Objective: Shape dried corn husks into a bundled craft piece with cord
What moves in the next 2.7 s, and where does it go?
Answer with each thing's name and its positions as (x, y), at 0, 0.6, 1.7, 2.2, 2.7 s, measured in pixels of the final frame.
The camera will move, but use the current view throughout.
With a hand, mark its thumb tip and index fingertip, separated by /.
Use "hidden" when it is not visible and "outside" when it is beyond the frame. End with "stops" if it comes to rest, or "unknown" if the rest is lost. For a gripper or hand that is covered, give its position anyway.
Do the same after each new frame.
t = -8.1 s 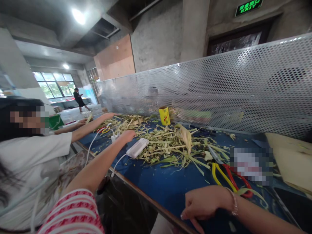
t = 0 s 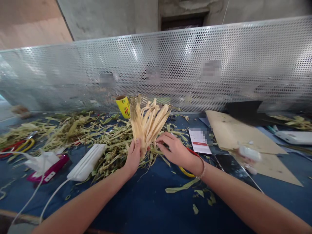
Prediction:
bunch of dried corn husks: (147, 125) (158, 128) (158, 149) (153, 148) (150, 143)
right hand: (159, 144)/(155, 146) (157, 136)/(158, 140) (165, 132)/(164, 137) (168, 128)/(167, 133) (165, 131)/(169, 128)

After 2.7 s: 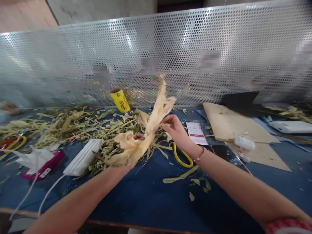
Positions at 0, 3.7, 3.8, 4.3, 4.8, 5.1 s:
bunch of dried corn husks: (146, 136) (139, 134) (138, 133) (137, 136) (134, 135) (129, 132)
left hand: (144, 136)/(144, 137) (139, 132)/(138, 126) (140, 133)/(139, 126) unknown
right hand: (162, 124)/(166, 121) (164, 129)/(164, 127) (164, 129)/(164, 127) (159, 134)/(156, 131) (155, 134)/(153, 133) (156, 133)/(153, 133)

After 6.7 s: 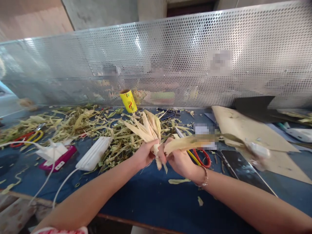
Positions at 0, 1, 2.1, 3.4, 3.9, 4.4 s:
bunch of dried corn husks: (146, 133) (116, 121) (101, 134) hidden hidden (128, 121)
scissors with red and yellow handles: (196, 154) (196, 154) (192, 130) (171, 148) (175, 144) (187, 162)
left hand: (159, 140)/(159, 142) (136, 123)/(135, 127) (117, 123)/(119, 121) unknown
right hand: (165, 143)/(167, 154) (170, 139)/(168, 139) (188, 132)/(190, 126) (164, 145)/(166, 144) (167, 141)/(171, 141) (169, 117)/(167, 116)

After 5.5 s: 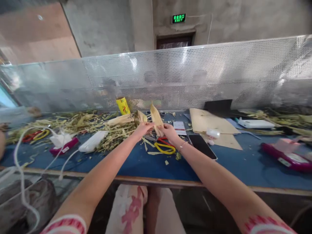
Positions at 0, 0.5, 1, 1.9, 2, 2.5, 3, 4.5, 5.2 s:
single dried corn husk leaf: (156, 119) (149, 125) (160, 128) (151, 140) (151, 140) (153, 135) (150, 132) (141, 133) (142, 134)
scissors with red and yellow handles: (163, 145) (163, 145) (163, 145) (163, 145) (163, 145) (163, 145) (163, 145) (173, 136) (173, 136)
left hand: (154, 125)/(150, 128) (153, 128)/(151, 127) (158, 136)/(160, 126) (149, 132)/(152, 133) (149, 132)/(152, 133) (153, 124)/(149, 131) (148, 122)/(146, 130) (142, 126)/(139, 130) (144, 128)/(140, 132)
right hand: (156, 127)/(158, 130) (161, 124)/(162, 128) unknown

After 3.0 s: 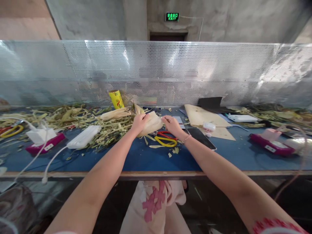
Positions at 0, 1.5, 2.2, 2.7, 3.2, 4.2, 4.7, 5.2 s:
single dried corn husk leaf: (151, 124) (140, 125) (142, 127) stops
scissors with red and yellow handles: (163, 138) (174, 128) stops
left hand: (149, 114)/(147, 122) (141, 118)/(138, 123) (144, 120)/(140, 125) (145, 121)/(144, 125) (144, 120)/(142, 124) stops
right hand: (161, 118)/(161, 123) (168, 133)/(166, 126) (167, 133)/(166, 127) (168, 132)/(165, 127) (169, 132)/(167, 126) (169, 135)/(165, 128) stops

